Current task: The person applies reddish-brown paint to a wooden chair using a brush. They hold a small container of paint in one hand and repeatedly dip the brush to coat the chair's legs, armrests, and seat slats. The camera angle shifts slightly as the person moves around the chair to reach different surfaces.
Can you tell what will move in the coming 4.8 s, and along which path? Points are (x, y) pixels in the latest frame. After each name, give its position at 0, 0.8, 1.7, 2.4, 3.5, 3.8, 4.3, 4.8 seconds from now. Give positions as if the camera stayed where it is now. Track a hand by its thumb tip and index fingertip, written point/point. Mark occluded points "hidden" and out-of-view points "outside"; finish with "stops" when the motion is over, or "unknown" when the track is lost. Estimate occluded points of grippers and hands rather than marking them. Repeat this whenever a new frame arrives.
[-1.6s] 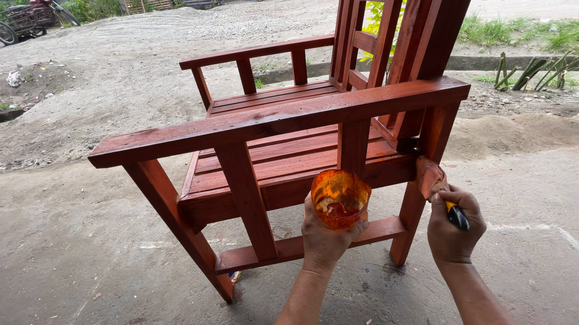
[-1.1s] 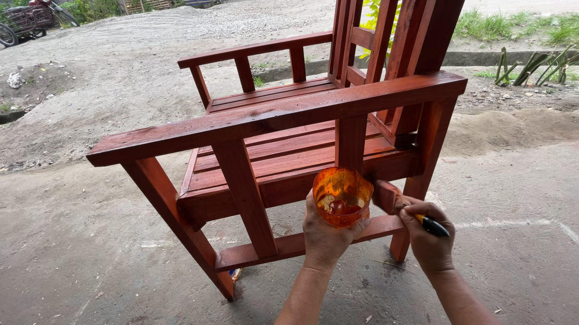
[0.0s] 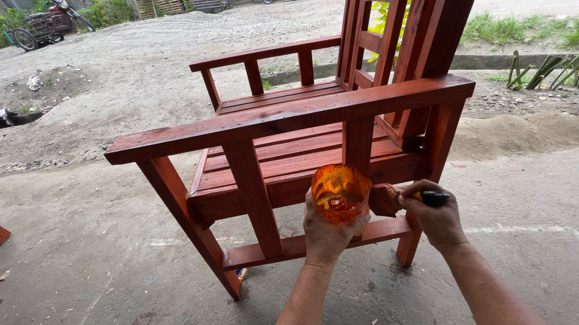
orange-stained plastic paint cup: (341, 194) (336, 190) (331, 192) (320, 193) (319, 191) (320, 188) (324, 190) (323, 192)
paintbrush with yellow and black handle: (405, 199) (431, 145) (392, 228) (378, 223) (393, 226) (420, 191) (417, 193) (411, 214)
left hand: (370, 214)/(330, 184) (365, 208)/(322, 180) (358, 210)/(319, 185) (347, 211)/(308, 185) (346, 207)/(310, 184) (348, 204)/(311, 181) (351, 205)/(314, 181) (351, 209)/(312, 183)
right hand: (401, 197)/(402, 196) (432, 149)/(440, 150) (382, 223)/(387, 221) (372, 226)/(367, 222) (387, 238)/(377, 231) (413, 187)/(413, 188) (404, 196)/(410, 198) (400, 217)/(407, 218)

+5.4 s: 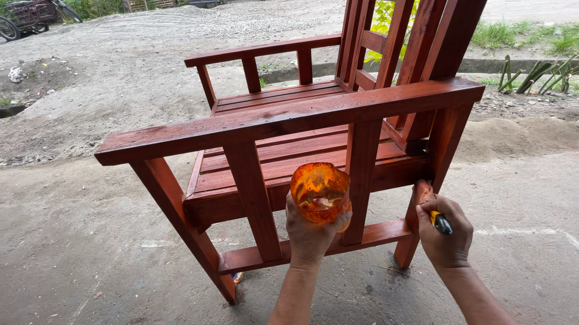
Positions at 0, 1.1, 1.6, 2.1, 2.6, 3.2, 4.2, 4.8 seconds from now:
orange-stained plastic paint cup: (320, 193) (268, 194) (228, 196) (220, 196) (190, 201) (174, 202) (207, 202) (209, 200)
paintbrush with yellow and black handle: (432, 206) (363, 203) (296, 200) (285, 161) (268, 148) (269, 156) (317, 233) (300, 180)
left hand: (351, 210)/(307, 186) (299, 219)/(256, 182) (264, 213)/(216, 188) (255, 212)/(208, 191) (224, 216)/(178, 194) (207, 216)/(163, 195) (242, 217)/(193, 192) (245, 216)/(195, 192)
right hand: (418, 204)/(427, 204) (352, 208)/(358, 206) (284, 202)/(289, 201) (272, 159)/(278, 155) (270, 135)/(271, 136) (271, 143)/(272, 144) (316, 233)/(322, 229) (295, 185)/(306, 184)

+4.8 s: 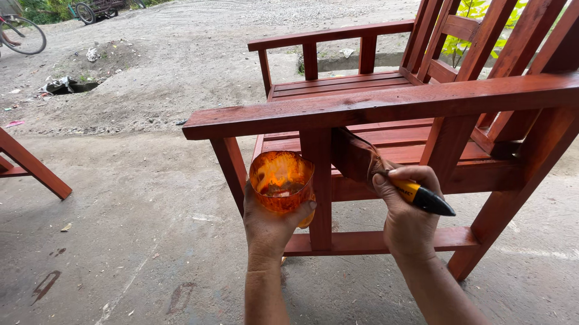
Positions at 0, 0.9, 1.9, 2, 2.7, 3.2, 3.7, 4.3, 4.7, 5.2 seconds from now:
orange-stained plastic paint cup: (281, 183) (313, 187) (302, 187) (302, 186) (312, 183) (313, 184) (310, 183) (316, 182) stops
paintbrush with yellow and black handle: (387, 173) (360, 247) (358, 237) (358, 237) (381, 223) (357, 232) (397, 230) (416, 237) (421, 195) (395, 239)
left hand: (317, 204)/(267, 174) (343, 212)/(296, 176) (334, 211)/(287, 177) (333, 210)/(286, 177) (348, 206)/(299, 174) (347, 208)/(301, 174) (345, 207)/(297, 175) (353, 205)/(304, 172) stops
right hand: (379, 178)/(394, 178) (351, 240)/(358, 241) (351, 227)/(357, 226) (349, 232)/(355, 230) (372, 224)/(377, 222) (342, 241)/(345, 240) (381, 236)/(384, 239) (400, 239)/(403, 240) (405, 191)/(413, 194) (388, 244)/(388, 240)

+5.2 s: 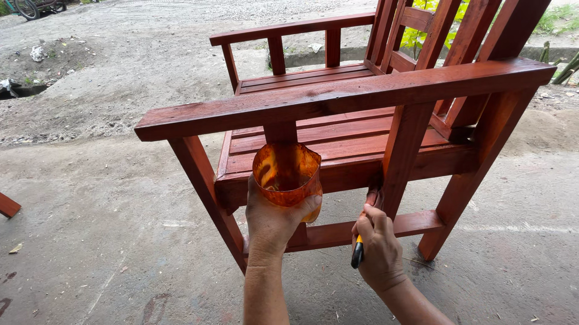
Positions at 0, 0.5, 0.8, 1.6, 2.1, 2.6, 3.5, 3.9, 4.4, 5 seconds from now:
orange-stained plastic paint cup: (287, 174) (290, 170) (292, 162) (338, 141) (392, 160) (515, 136) (519, 160) (534, 162) (504, 191) (472, 202)
paintbrush with yellow and black handle: (365, 226) (358, 216) (357, 205) (415, 142) (573, 113) (541, 159) (545, 208) outside (527, 220) (487, 249)
left hand: (323, 197)/(275, 166) (324, 192)/(277, 160) (328, 186)/(282, 153) (394, 158)/(320, 135) (448, 182)/(369, 150) (573, 171)/(484, 122) (573, 192)/(491, 147) (575, 198)/(510, 147) (539, 225)/(482, 175) (503, 234)/(453, 189)
right hand: (359, 231)/(358, 228) (355, 221)/(353, 218) (349, 219)/(347, 215) (410, 163)/(415, 157) (566, 120)/(573, 131) (541, 168)/(538, 170) (546, 221)/(548, 222) outside (527, 227)/(529, 231) (487, 254)/(487, 254)

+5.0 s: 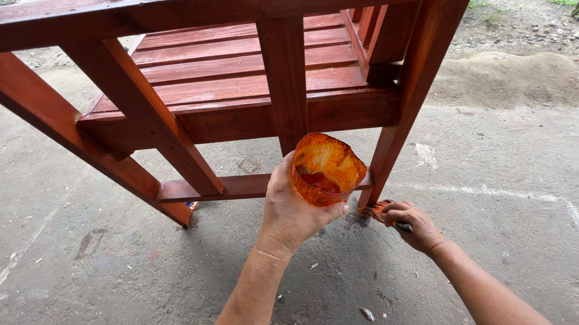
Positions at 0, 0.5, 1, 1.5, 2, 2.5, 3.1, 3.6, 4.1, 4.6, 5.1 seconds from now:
orange-stained plastic paint cup: (327, 169) (326, 178) (314, 167) (272, 169) (260, 167) (256, 169) (249, 171) (271, 174) (251, 182) (244, 179) (238, 181)
paintbrush with yellow and black handle: (387, 217) (391, 214) (412, 190) (336, 173) (344, 174) (359, 184) (368, 148) (365, 188) (407, 69) (356, 195) (330, 216)
left hand: (352, 210)/(308, 151) (351, 220)/(309, 160) (344, 206)/(298, 147) (304, 202)/(252, 154) (292, 200)/(239, 156) (288, 201)/(235, 156) (286, 208)/(231, 159) (306, 209)/(253, 162) (283, 215)/(233, 167) (277, 211)/(225, 167) (272, 213)/(218, 167)
right hand: (387, 222)/(385, 222) (388, 219)/(385, 222) (403, 203)/(406, 200) (328, 168)/(335, 166) (334, 178)/(338, 176) (347, 184)/(355, 183) (359, 145)/(374, 140) (356, 182)/(367, 177) (406, 67)/(432, 59) (347, 195)/(353, 193) (333, 226)/(328, 227)

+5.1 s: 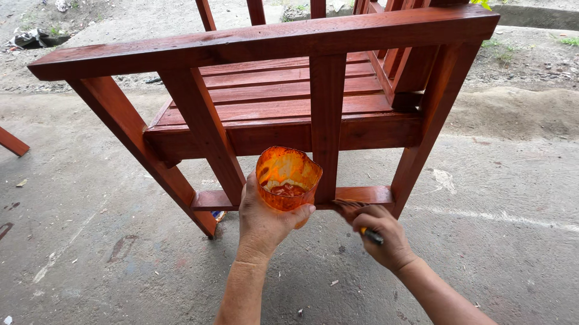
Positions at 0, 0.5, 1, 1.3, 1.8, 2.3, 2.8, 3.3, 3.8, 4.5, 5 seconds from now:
orange-stained plastic paint cup: (288, 180) (295, 181) (288, 184) (274, 189) (267, 195) (268, 196) (263, 198) (257, 199) (273, 190) (316, 165) (284, 170)
paintbrush with yellow and black handle: (358, 221) (370, 196) (352, 240) (369, 231) (364, 224) (361, 221) (363, 228) (355, 222) (366, 226) (376, 197) (370, 168)
left hand: (315, 208)/(271, 167) (323, 213)/(280, 169) (314, 213)/(270, 173) (301, 216)/(256, 176) (291, 222)/(249, 184) (293, 223)/(251, 182) (291, 225)/(249, 186) (284, 226)/(245, 189) (300, 220)/(259, 179) (351, 202)/(299, 148) (320, 203)/(280, 159)
right hand: (361, 231)/(357, 231) (366, 209)/(360, 201) (349, 251)/(345, 249) (365, 240)/(364, 238) (363, 229)/(355, 224) (358, 228)/(356, 222) (358, 231)/(361, 230) (357, 231)/(350, 223) (366, 234)/(364, 224) (376, 195)/(377, 192) (358, 173)/(365, 170)

